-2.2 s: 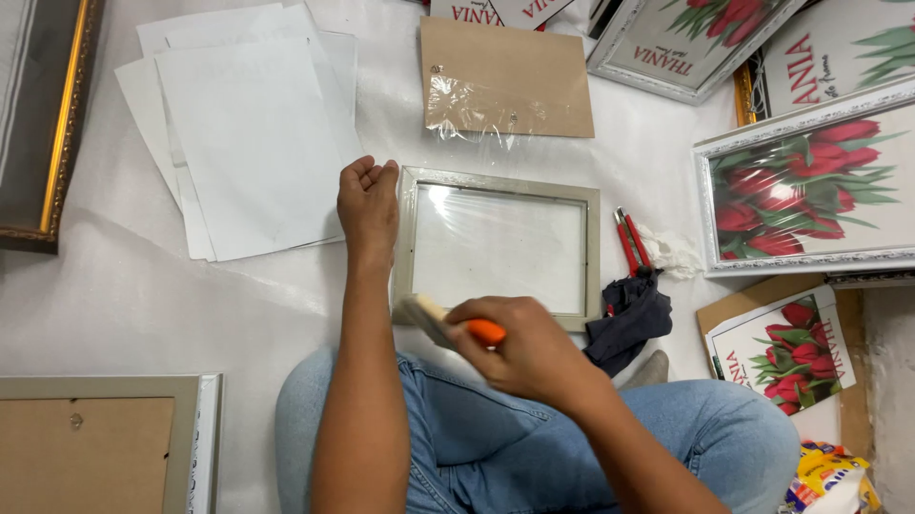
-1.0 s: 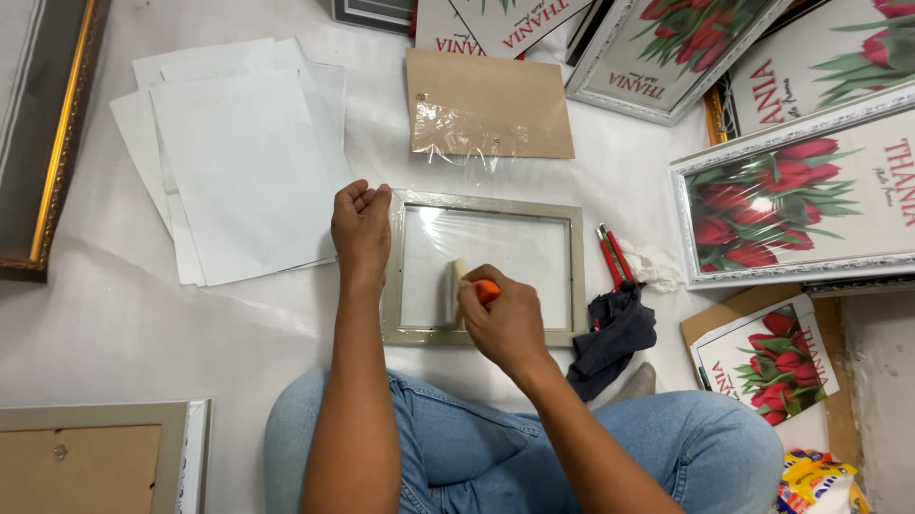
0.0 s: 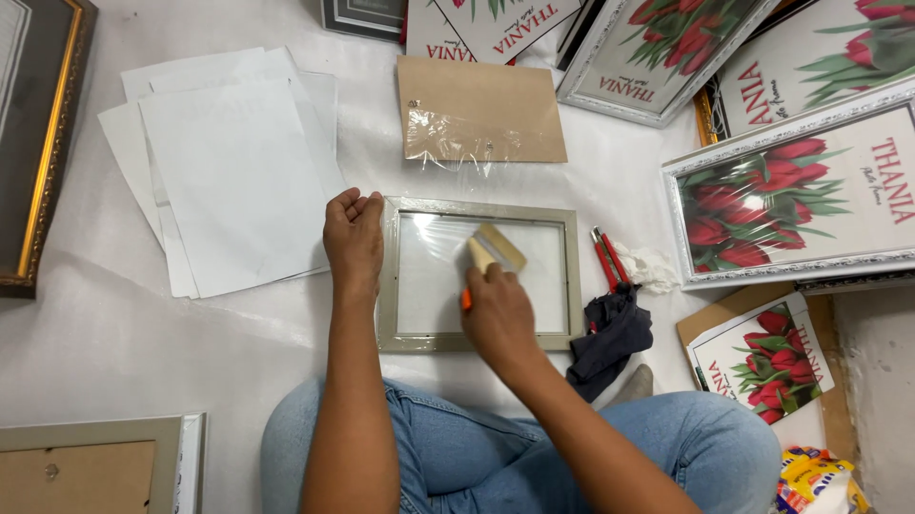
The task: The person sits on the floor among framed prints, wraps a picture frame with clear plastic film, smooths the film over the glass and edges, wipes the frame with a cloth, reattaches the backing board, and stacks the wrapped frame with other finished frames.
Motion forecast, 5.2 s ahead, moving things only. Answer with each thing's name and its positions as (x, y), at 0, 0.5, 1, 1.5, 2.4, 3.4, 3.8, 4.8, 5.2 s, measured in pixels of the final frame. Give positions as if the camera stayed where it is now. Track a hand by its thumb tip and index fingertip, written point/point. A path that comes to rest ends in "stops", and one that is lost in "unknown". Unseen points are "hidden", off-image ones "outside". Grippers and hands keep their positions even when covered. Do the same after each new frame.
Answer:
paintbrush with orange-tipped handle: (485, 261) (511, 274) (454, 301) (528, 290) (433, 250) (433, 291) (436, 296) (688, 196) (668, 199)
left hand: (381, 195)/(358, 192) (383, 196)/(361, 193) (383, 197)/(362, 194) (383, 194)/(362, 192) (382, 195)/(361, 193) (389, 197)/(365, 196) (394, 198)/(368, 197) (407, 201)/(376, 198) (406, 207)/(374, 203)
right hand: (471, 293)/(474, 278) (511, 278)/(509, 280) (453, 311)/(450, 307) (518, 302)/(521, 301) (433, 274)/(434, 259) (451, 299)/(442, 289) (443, 301)/(439, 292) (697, 232)/(690, 216) (672, 239)/(679, 208)

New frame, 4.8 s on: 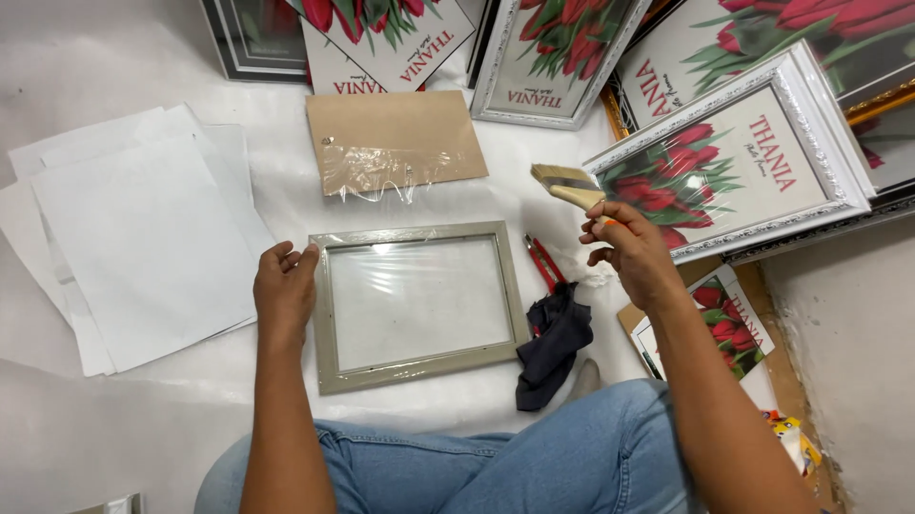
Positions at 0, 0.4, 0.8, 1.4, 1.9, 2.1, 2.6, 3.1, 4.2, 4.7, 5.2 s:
paintbrush with orange-tipped handle: (583, 194) (576, 197) (568, 209) stops
crumpled white tissue: (583, 267) (583, 267) (583, 267) (569, 263) (558, 260) (581, 231) (461, 250) (459, 260) (448, 263) (455, 271) (446, 263)
left hand: (316, 248)/(289, 250) (318, 254)/(289, 255) (311, 257)/(281, 257) (320, 257)/(291, 255) (340, 261)/(311, 258) (338, 261)/(311, 258) (447, 260)/(437, 246) (431, 258)/(433, 261) (431, 252)/(429, 257) (473, 281)/(454, 239) (449, 271)/(454, 263)
right hand: (592, 228)/(585, 214) (584, 235)/(584, 205) (594, 251)/(583, 226) (605, 243)/(608, 238) (563, 267)/(563, 257) (585, 245)/(589, 237) (478, 252)/(472, 244) (483, 253)/(470, 241) (457, 268)/(447, 251) (463, 263)/(456, 249) (449, 265)/(443, 249)

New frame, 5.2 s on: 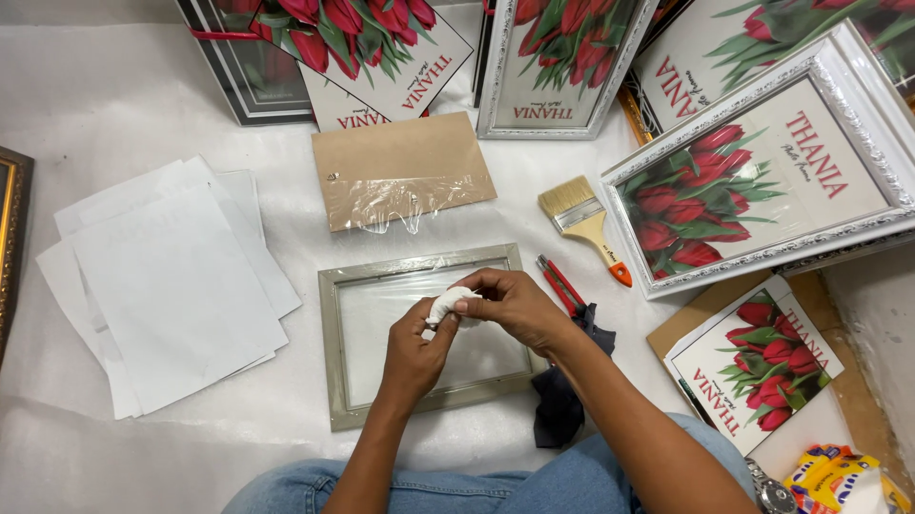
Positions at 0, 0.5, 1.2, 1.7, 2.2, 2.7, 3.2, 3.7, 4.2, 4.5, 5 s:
crumpled white tissue: (452, 306) (447, 306) (448, 315) (431, 352) (457, 351) (364, 337) (507, 275) (373, 299) (453, 296) (382, 325) (452, 325)
left hand: (456, 313)/(462, 303) (434, 300)/(431, 308) (437, 309)/(430, 303) (339, 340)/(332, 340) (335, 338)/(330, 316) (333, 342)/(333, 324) stops
right hand: (454, 308)/(450, 290) (458, 314)/(456, 301) (466, 330)/(472, 321) (433, 374)/(434, 365) (463, 358)/(462, 352) (367, 366)/(367, 356) (501, 286)/(502, 283) (377, 316)/(375, 309) (449, 306)/(449, 304) (385, 346)/(383, 339) (449, 340)/(451, 342)

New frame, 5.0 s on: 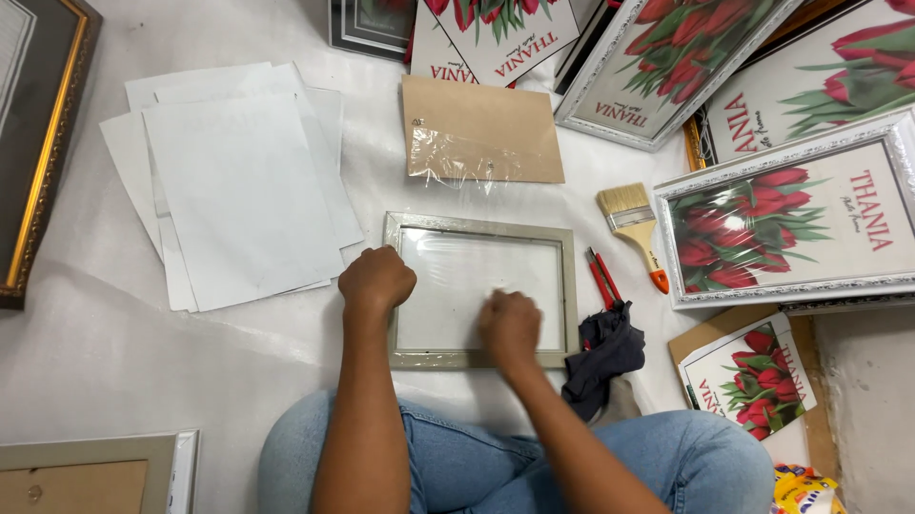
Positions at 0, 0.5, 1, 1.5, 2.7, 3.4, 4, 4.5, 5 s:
crumpled white tissue: (496, 293) (510, 323) (420, 309) (552, 290) (419, 241) (620, 284) (623, 256) stops
dark navy cloth: (605, 357) (605, 357) (605, 357) (605, 357) (605, 357) (605, 357) (596, 376) (616, 308) (574, 313)
left hand: (392, 276)/(388, 267) (393, 279)/(390, 270) (394, 280)/(391, 271) (392, 278)/(390, 269) (397, 274)/(393, 263) (394, 279)/(387, 261) (387, 274)/(379, 245) (520, 275)/(509, 262) (566, 291)/(555, 282)
right hand: (491, 306)/(491, 309) (518, 330)/(517, 327) (422, 325)/(425, 323) (541, 300)/(547, 299) (421, 257)/(422, 255) (625, 291)/(625, 288) (605, 363)/(607, 328) (640, 290)/(635, 291) (563, 270)/(550, 289)

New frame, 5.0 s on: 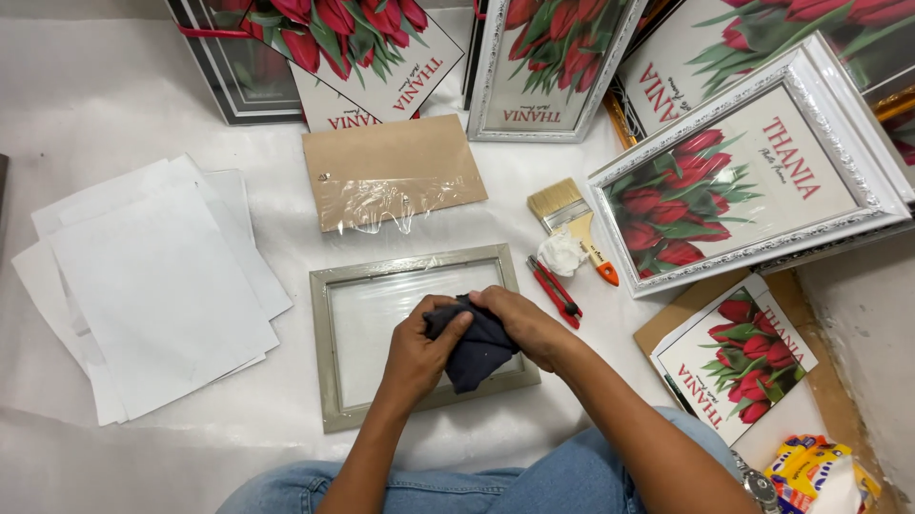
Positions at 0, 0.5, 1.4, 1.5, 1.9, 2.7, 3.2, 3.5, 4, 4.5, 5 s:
crumpled white tissue: (560, 254) (560, 254) (560, 254) (560, 254) (560, 254) (560, 254) (560, 254) (560, 254) (560, 254) (560, 254) (542, 248)
dark navy cloth: (473, 343) (448, 342) (378, 335) (394, 293) (438, 299) (480, 322) (383, 330) (494, 278) (396, 345) (599, 373) (638, 376)
left hand: (473, 317)/(466, 309) (424, 283)/(424, 294) (333, 340)/(322, 328) (332, 343)/(321, 327) (333, 347)/(325, 325) (328, 347)/(328, 336) (332, 344)/(325, 333) (331, 346)/(325, 333) (331, 347)/(331, 344) (332, 340)/(322, 339) (325, 307)/(292, 304)
right hand: (474, 294)/(474, 312) (449, 345)/(442, 327) (377, 353)/(364, 340) (386, 323)/(376, 303) (444, 325)/(436, 300) (483, 345)/(479, 323) (393, 356)/(386, 333) (484, 299)/(489, 287) (405, 368)/(397, 357) (575, 367)/(584, 345) (545, 267)/(552, 241)

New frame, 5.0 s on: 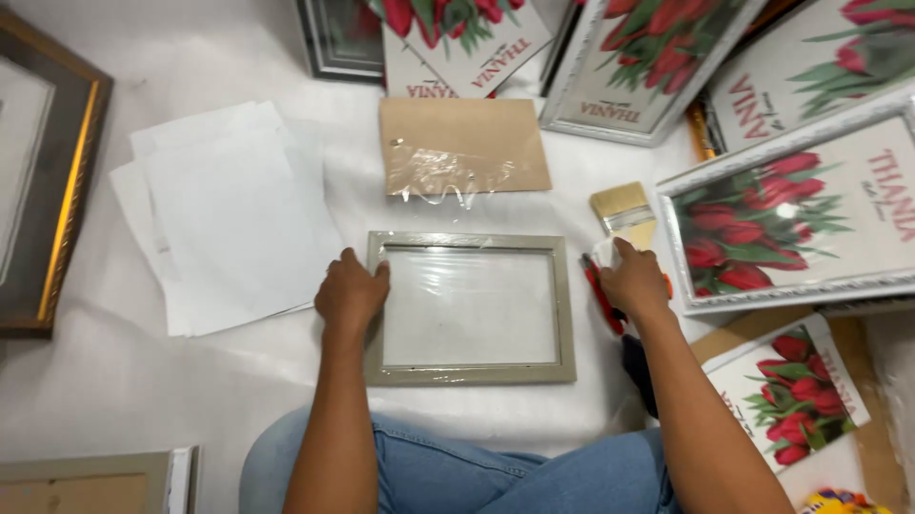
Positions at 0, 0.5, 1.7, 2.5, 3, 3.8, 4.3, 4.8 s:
crumpled white tissue: (606, 253) (546, 261) (558, 359) (521, 374) hidden hidden (416, 297) (530, 300)
left hand: (383, 270)/(353, 261) (449, 281)/(443, 253) (569, 384)/(552, 370) (552, 391)/(493, 354) (579, 395)/(544, 375) (601, 394)/(559, 352) (448, 313)/(405, 295) (544, 328)/(526, 302)
right hand: (607, 273)/(618, 248) (553, 264)/(561, 259) (594, 331)/(587, 305) (568, 336)/(564, 315) (558, 329)/(550, 309) (578, 307)/(572, 289) (622, 282)/(606, 274) (672, 267)/(656, 260)

